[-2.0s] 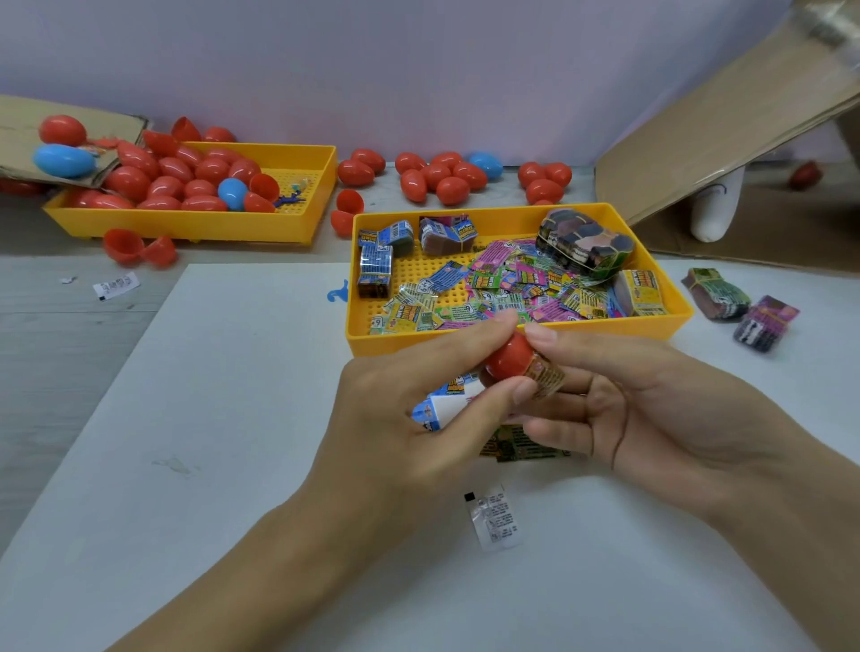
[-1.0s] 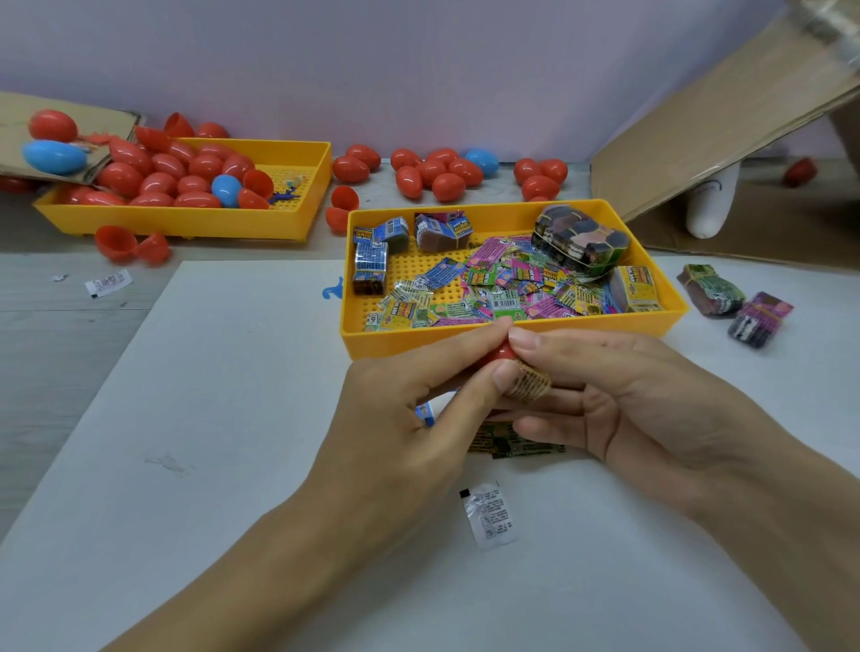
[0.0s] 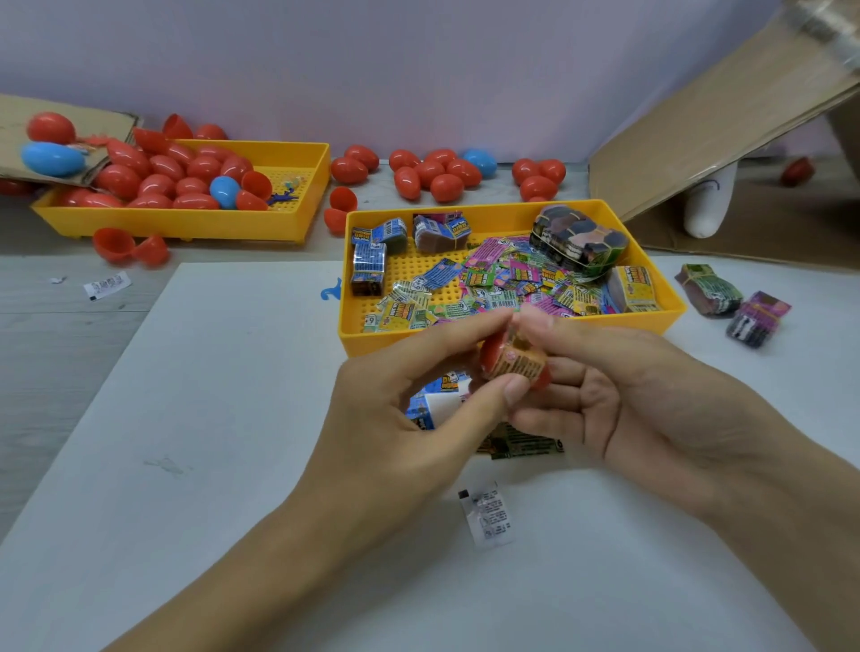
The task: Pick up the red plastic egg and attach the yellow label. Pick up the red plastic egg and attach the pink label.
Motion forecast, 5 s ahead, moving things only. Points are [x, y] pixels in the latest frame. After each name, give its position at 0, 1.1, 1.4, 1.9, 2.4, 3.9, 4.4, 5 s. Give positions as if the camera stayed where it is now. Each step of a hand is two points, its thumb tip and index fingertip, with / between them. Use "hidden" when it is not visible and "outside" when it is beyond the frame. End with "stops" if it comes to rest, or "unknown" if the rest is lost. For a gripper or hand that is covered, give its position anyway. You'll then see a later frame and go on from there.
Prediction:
red plastic egg: [512, 362] [474, 357] [479, 356] [494, 337] [502, 317] hidden hidden hidden
yellow label sleeve: [517, 360] [487, 354] [490, 355] [501, 334] [502, 317] hidden hidden hidden
left hand: [519, 381]/[510, 300] [501, 371]/[501, 321] [516, 392]/[489, 259] [495, 370]/[477, 262] [490, 342]/[482, 303] [354, 229]/[356, 241] unknown
right hand: [531, 318]/[487, 343] [520, 346]/[489, 360] [517, 356]/[495, 343] [513, 313]/[495, 311] [549, 316]/[535, 262] [468, 287]/[451, 289] [470, 276]/[453, 286] [526, 235]/[477, 301]

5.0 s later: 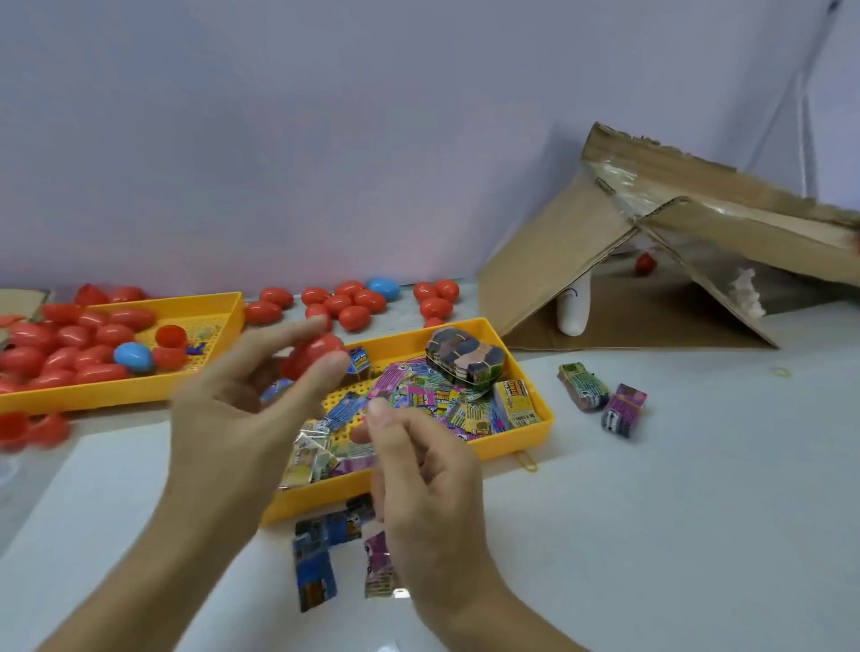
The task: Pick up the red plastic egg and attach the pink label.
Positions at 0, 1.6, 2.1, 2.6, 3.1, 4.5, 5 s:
red plastic egg: [314, 356] [332, 483] [325, 487] [336, 488] [331, 478] [320, 485] [300, 513]
green label sleeve: [378, 616] [378, 616] [378, 616] [378, 616] [378, 616] [474, 642] [480, 650]
left hand: [348, 368]/[331, 314] [316, 506]/[328, 448] [301, 479]/[323, 451] [348, 520]/[346, 468] [338, 501]/[339, 460] [337, 487]/[311, 465] [290, 502]/[334, 494]
right hand: [371, 406]/[351, 458] [350, 487]/[342, 462] [350, 503]/[331, 460] [354, 472]/[350, 478] [351, 506]/[357, 466] [424, 494]/[397, 501] [389, 556]/[388, 536]

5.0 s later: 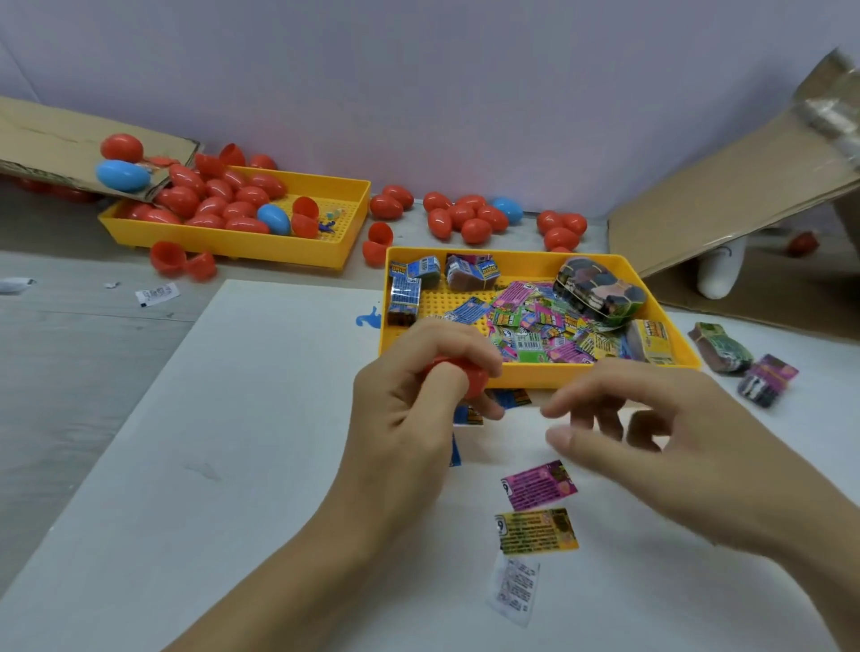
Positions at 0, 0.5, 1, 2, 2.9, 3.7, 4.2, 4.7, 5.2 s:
red plastic egg: [460, 378] [445, 383] [454, 390] [459, 397] [474, 424] [457, 416] [447, 411] [452, 416] [452, 420]
pink label sleeve: [539, 485] [533, 467] [536, 393] [549, 367] [561, 366] [537, 346] [511, 346] [522, 381] [540, 403]
green label sleeve: [670, 527] [673, 535] [675, 544] [675, 527] [656, 578] [668, 593] [636, 573] [650, 556] [663, 538]
flat yellow label sleeve: [536, 531] [588, 535] [576, 502] stops
left hand: [449, 366]/[496, 369] [482, 386]/[497, 388] [521, 370]/[510, 377] [538, 383]/[527, 396] [561, 399]/[563, 418] [516, 371]/[524, 383] [512, 362]/[504, 383] [519, 396]/[513, 404] [529, 413]/[521, 410]
right hand: [540, 437]/[542, 419] [533, 473]/[536, 439] [534, 408]/[543, 406] [556, 400]/[551, 372] [591, 359]/[522, 359] [619, 326]/[528, 344] [540, 381]/[548, 380] [540, 409]/[528, 387] [552, 425]/[545, 435]

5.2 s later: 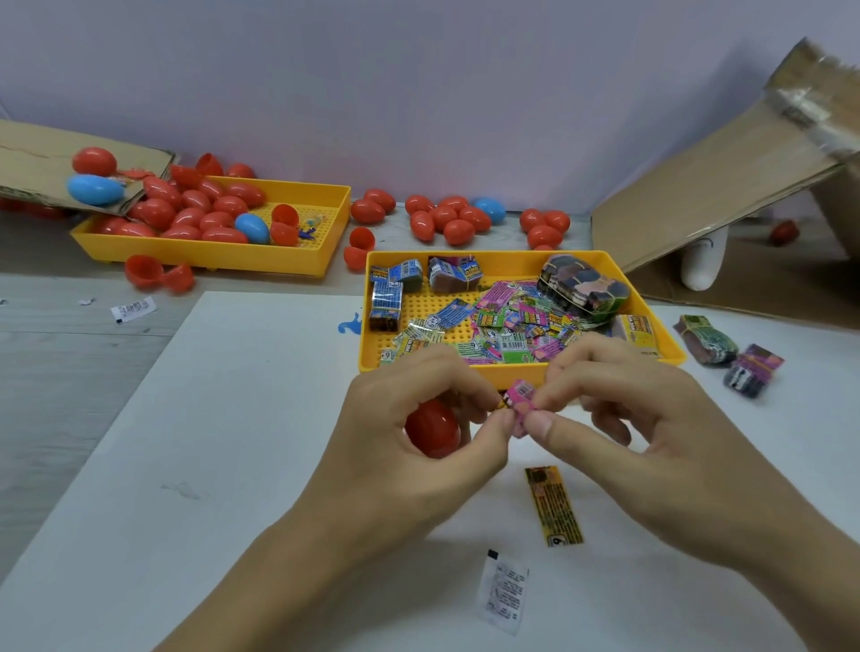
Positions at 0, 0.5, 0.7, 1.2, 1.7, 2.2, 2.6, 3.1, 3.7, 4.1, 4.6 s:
red plastic egg: [433, 426] [443, 384] [475, 362] [481, 375] [493, 375] [491, 382] [490, 385] [489, 385] [483, 380] [513, 389] [519, 393]
pink label sleeve: [520, 405] [528, 382] [536, 372] [538, 370] [541, 373] [531, 377] [529, 380] [526, 384] [530, 385] [550, 401] [554, 405]
green label sleeve: [645, 541] [657, 523] [662, 520] [661, 525] [656, 532] [652, 535] [646, 542] [649, 537] [655, 561] [662, 576] [667, 587]
left hand: [511, 416]/[502, 413] [487, 404]/[443, 361] [497, 360]/[481, 335] [490, 376]/[503, 348] [478, 365]/[499, 338] [487, 363]/[510, 334] [488, 356]/[509, 337] [507, 380]/[510, 338] [504, 390]/[502, 322] [525, 404]/[514, 352] [535, 420]/[517, 339]
right hand: [531, 427]/[527, 438] [542, 391]/[528, 404] [532, 379]/[530, 397] [523, 382]/[534, 395] [541, 370]/[541, 407] [544, 383]/[531, 386] [550, 381]/[524, 379] [538, 397]/[517, 380] [547, 350]/[512, 392] [538, 377]/[498, 397] [563, 388]/[511, 388]

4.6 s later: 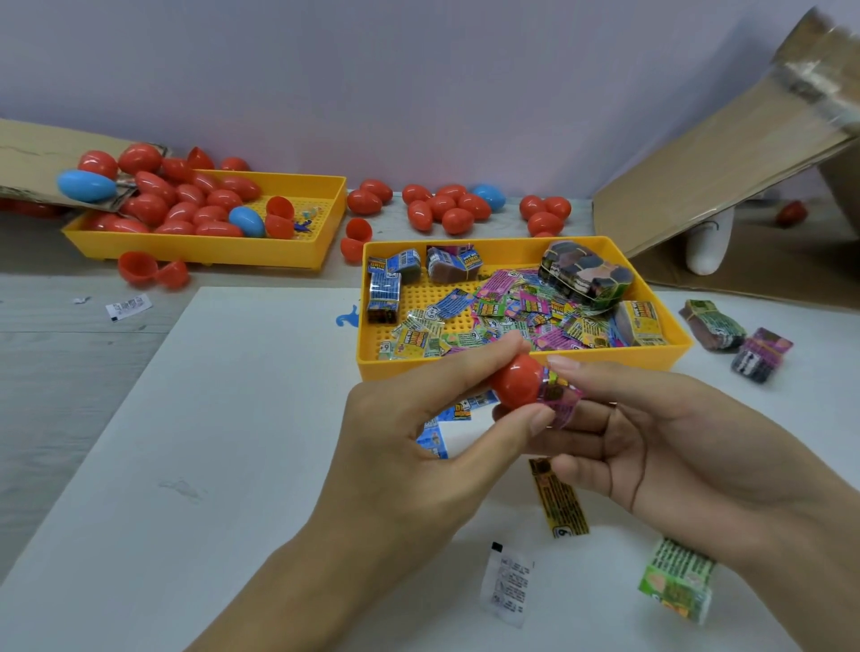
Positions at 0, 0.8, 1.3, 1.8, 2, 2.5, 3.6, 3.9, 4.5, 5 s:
red plastic egg: [521, 382] [539, 390] [498, 376] [524, 359] [502, 374] [518, 364] outside hidden hidden hidden
pink label sleeve: [558, 394] [551, 393] [513, 375] [528, 355] [505, 376] [521, 364] outside hidden hidden hidden
green label sleeve: [679, 579] [679, 579] [669, 566] [652, 531] [641, 539] [650, 536] outside outside [478, 369] [512, 432]
left hand: [538, 409]/[518, 326] [550, 417]/[539, 323] [523, 400]/[519, 337] [520, 371]/[505, 325] [499, 361]/[513, 351] [509, 361]/[519, 338] [485, 383]/[481, 373] [523, 402]/[515, 392] [510, 394]/[516, 402] [363, 235]/[356, 265]
right hand: [566, 375]/[513, 378] [549, 351]/[501, 364] [539, 400]/[523, 396] [516, 398]/[529, 351] [531, 414]/[515, 375] [519, 398]/[514, 340] outside outside [602, 310]/[552, 312] [522, 444]/[504, 404]

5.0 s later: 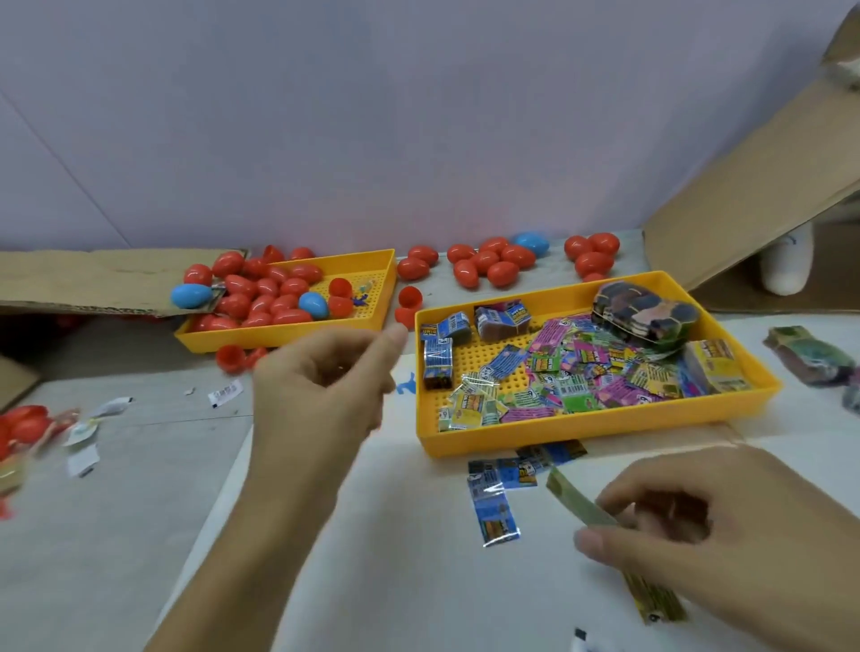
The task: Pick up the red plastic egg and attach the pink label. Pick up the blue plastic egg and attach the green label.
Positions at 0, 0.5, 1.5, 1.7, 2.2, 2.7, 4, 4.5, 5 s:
blue plastic egg: [313, 305] [313, 305] [567, 396] [566, 429] [598, 441] [568, 451] [591, 435] [572, 443] [546, 403]
left hand: [409, 324]/[406, 351] [337, 300]/[327, 286] [540, 344]/[577, 364] [534, 380]/[580, 407] [520, 415]/[591, 455] [524, 407]/[575, 448] [587, 471]/[577, 422] [516, 413]/[564, 434] [512, 412]/[540, 381]
right hand: [582, 533]/[564, 479] [619, 415]/[629, 437] [622, 404]/[587, 484] [626, 434]/[588, 502] [626, 424]/[618, 518] [590, 504]/[562, 449] [595, 417]/[584, 447] [585, 498]/[569, 430] [588, 504]/[597, 485]

